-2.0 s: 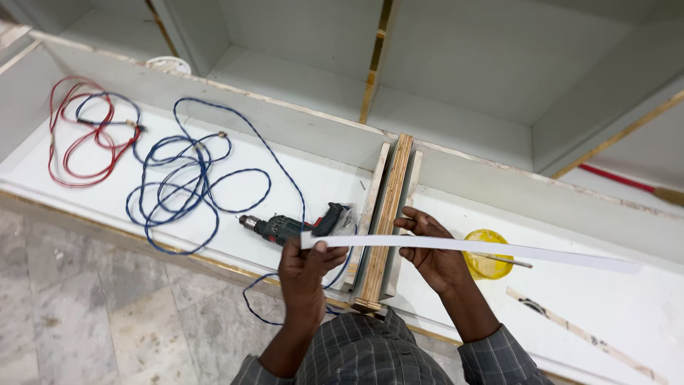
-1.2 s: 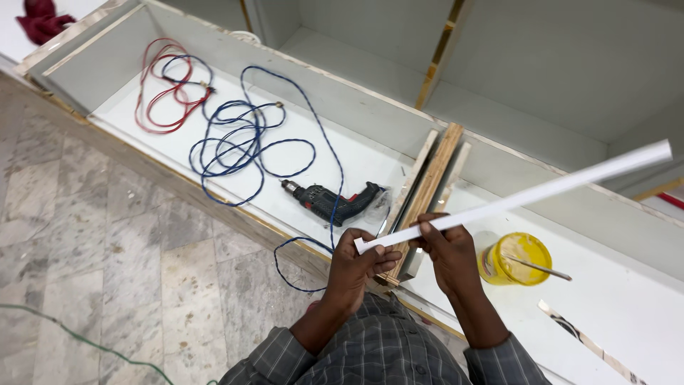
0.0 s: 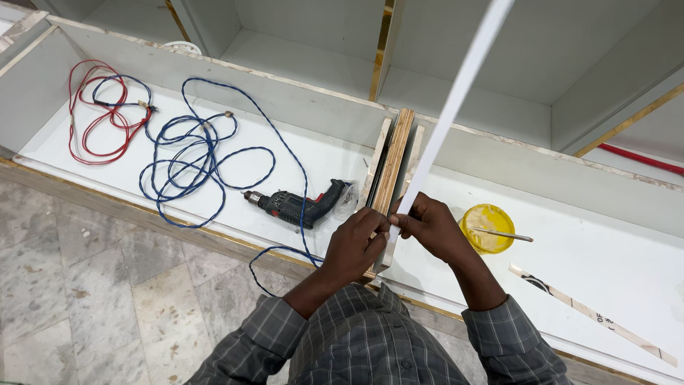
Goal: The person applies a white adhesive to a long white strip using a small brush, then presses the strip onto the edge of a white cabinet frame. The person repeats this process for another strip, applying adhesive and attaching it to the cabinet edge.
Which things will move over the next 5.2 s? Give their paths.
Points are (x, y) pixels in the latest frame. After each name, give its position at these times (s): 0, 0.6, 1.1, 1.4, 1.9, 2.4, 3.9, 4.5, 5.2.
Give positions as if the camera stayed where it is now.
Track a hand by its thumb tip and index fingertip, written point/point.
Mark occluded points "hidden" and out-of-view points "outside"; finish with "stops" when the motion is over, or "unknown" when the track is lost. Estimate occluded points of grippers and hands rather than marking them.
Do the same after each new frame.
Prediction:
long white laminate strip: (449, 112) (447, 115) (439, 108) (442, 111) (382, 139) (396, 189) (429, 230) (459, 267) (439, 283)
left hand: (384, 235)/(382, 233) (371, 206)/(375, 206) (382, 230)/(385, 226) (396, 235)/(395, 231) (390, 203)/(389, 201) (375, 136)/(381, 139) (401, 160)/(399, 159) (421, 181)/(426, 189) (374, 169)/(387, 167)
right hand: (394, 218)/(396, 213) (394, 224)/(392, 218) (405, 216)/(409, 217) (405, 219)/(406, 220) (384, 239)/(384, 236) (426, 277)/(430, 280) (430, 249)/(424, 246) (452, 234)/(439, 241) (425, 234)/(425, 234)

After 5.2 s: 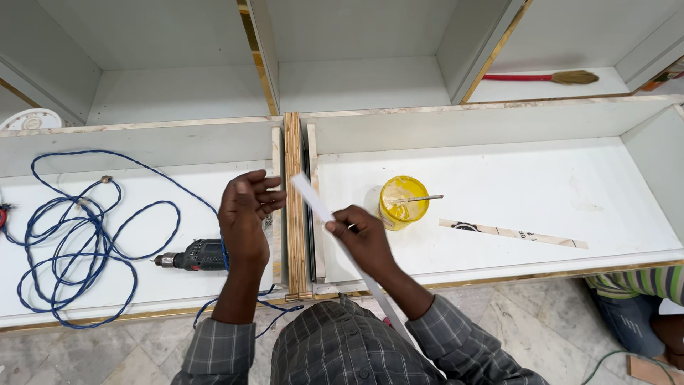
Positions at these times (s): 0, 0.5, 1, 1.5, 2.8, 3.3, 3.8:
long white laminate strip: (358, 264) (473, 168) (440, 199) (362, 175) (401, 206) stops
yellow adhesive tub: (403, 202) (403, 202) (403, 202) (403, 202) (423, 216) stops
wooden glue applicator stick: (418, 199) (418, 199) (418, 199) (423, 208) (425, 231) (449, 230) (426, 231)
left hand: (245, 188)/(262, 179) (396, 283)/(390, 259) (403, 288)/(401, 273) (364, 219)/(367, 208) (404, 226)/(399, 229) stops
right hand: (328, 225)/(330, 224) (510, 118)/(504, 119) (468, 161)/(458, 162) (428, 225)/(431, 211) (429, 246)/(427, 237) (466, 231)/(467, 228) (434, 247)/(430, 239)

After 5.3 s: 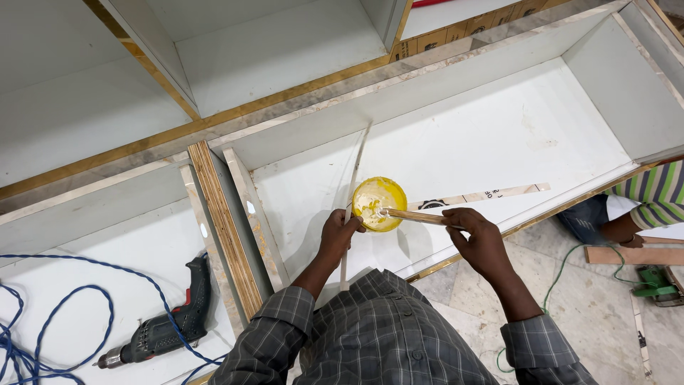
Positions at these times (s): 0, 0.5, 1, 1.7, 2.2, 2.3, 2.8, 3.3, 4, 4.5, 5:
long white laminate strip: (351, 198) (351, 199) (353, 198) (365, 194) (369, 194) (373, 193) (385, 200) (393, 209) (389, 204) (383, 208) (374, 203)
yellow adhesive tub: (378, 204) (381, 202) (382, 200) (390, 206) (396, 206) (396, 207) (402, 220) (405, 224) (407, 224) (406, 225) (398, 219)
wooden glue applicator stick: (421, 217) (422, 209) (416, 209) (408, 208) (414, 204) (418, 204) (424, 228) (429, 236) (440, 233) (433, 232) (431, 223)
left hand: (360, 217)/(356, 218) (363, 210)/(358, 214) (365, 209)/(360, 214) (374, 216)/(366, 215) (379, 216)/(371, 215) (381, 218)/(373, 216) (388, 228)/(377, 218) (395, 238)/(384, 225) (391, 231)/(381, 219) (388, 228)/(379, 220) (380, 227)/(372, 213)
right hand: (449, 231)/(445, 221) (453, 228)/(442, 213) (442, 211)/(434, 206) (429, 207)/(427, 204) (439, 201)/(426, 195) (442, 203)/(429, 198) (451, 238)/(439, 230) (455, 252)/(440, 239) (454, 229)/(449, 233) (466, 238)/(450, 227) (449, 239)/(443, 226)

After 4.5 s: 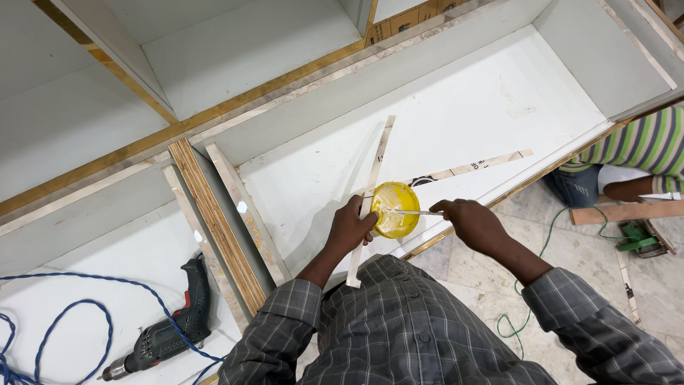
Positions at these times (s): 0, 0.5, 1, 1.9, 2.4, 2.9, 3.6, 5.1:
long white laminate strip: (369, 196) (359, 192) (331, 191) (301, 210) (292, 184) (305, 167) (422, 172) (540, 148)
laminate strip with black print: (465, 168) (465, 168) (465, 168) (465, 168) (465, 168) (465, 168) (465, 168) (593, 235)
yellow adhesive tub: (393, 210) (385, 204) (362, 192) (352, 195) stops
wooden glue applicator stick: (420, 213) (417, 204) (402, 202) (379, 196) (394, 200) (366, 203) (373, 213) (373, 213)
left hand: (376, 214)/(367, 208) (369, 215)/(359, 202) (342, 195)/(332, 196) (309, 222)/(298, 215) (309, 211)/(308, 214) (319, 214)/(329, 212) (421, 219)/(423, 207) (551, 182)/(534, 160)
right hand: (453, 214)/(437, 207) (437, 218)/(429, 205) (430, 215)/(419, 203) (394, 202)/(389, 190) (412, 213)/(412, 195) (372, 214)/(379, 200) (460, 239)/(460, 234) (573, 255)/(572, 255)

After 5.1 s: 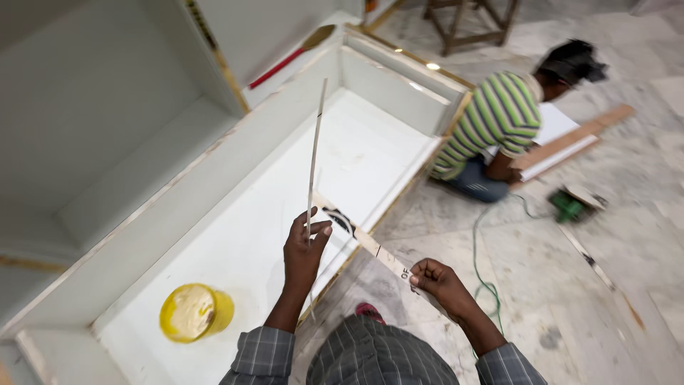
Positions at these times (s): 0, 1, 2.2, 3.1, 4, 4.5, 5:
long white laminate strip: (310, 203) (513, 263) (510, 290) (495, 311) (519, 311) (490, 308) (550, 346)
laminate strip with black print: (390, 262) outside (669, 338) (674, 337) outside outside outside
left hand: (329, 229)/(316, 213) (500, 294)/(497, 292) (508, 312)/(504, 316) (507, 313)/(505, 309) (545, 323)/(523, 296) (513, 315)/(498, 290) (523, 347)/(532, 325)
right hand: (411, 278)/(413, 279) (543, 335)/(539, 337) outside (680, 325)/(675, 322) (566, 352)/(562, 350) (544, 365)/(543, 373) (539, 337)/(530, 341)

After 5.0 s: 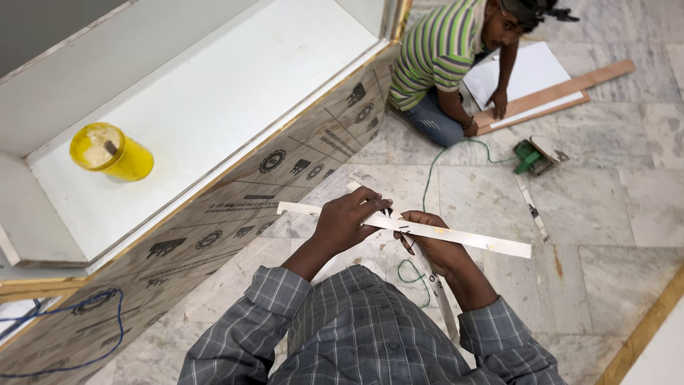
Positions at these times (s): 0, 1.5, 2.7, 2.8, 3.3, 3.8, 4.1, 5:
long white laminate strip: (401, 226) (247, 196) (177, 46) (170, 48) (172, 57) (175, 70) (162, 92) (93, 81)
laminate strip with black print: (423, 261) (225, 203) (169, 40) (170, 40) (178, 49) (190, 55) (214, 60) (150, 9)
small laminate piece: hidden hidden hidden hidden hidden hidden (177, 93) (145, 95)
left hand: (379, 226)/(389, 205) (231, 202)/(223, 187) (184, 62)/(169, 50) (178, 59)/(168, 54) (180, 62)/(183, 64) (183, 70)/(192, 74) (173, 93)/(175, 88) (104, 79)/(110, 82)
right hand: (400, 222)/(393, 227) (255, 185)/(256, 197) (196, 70)/(198, 82) (194, 70)/(193, 83) (194, 71)/(195, 84) (198, 81)/(200, 92) (198, 77)/(199, 89) (162, 112)/(169, 114)

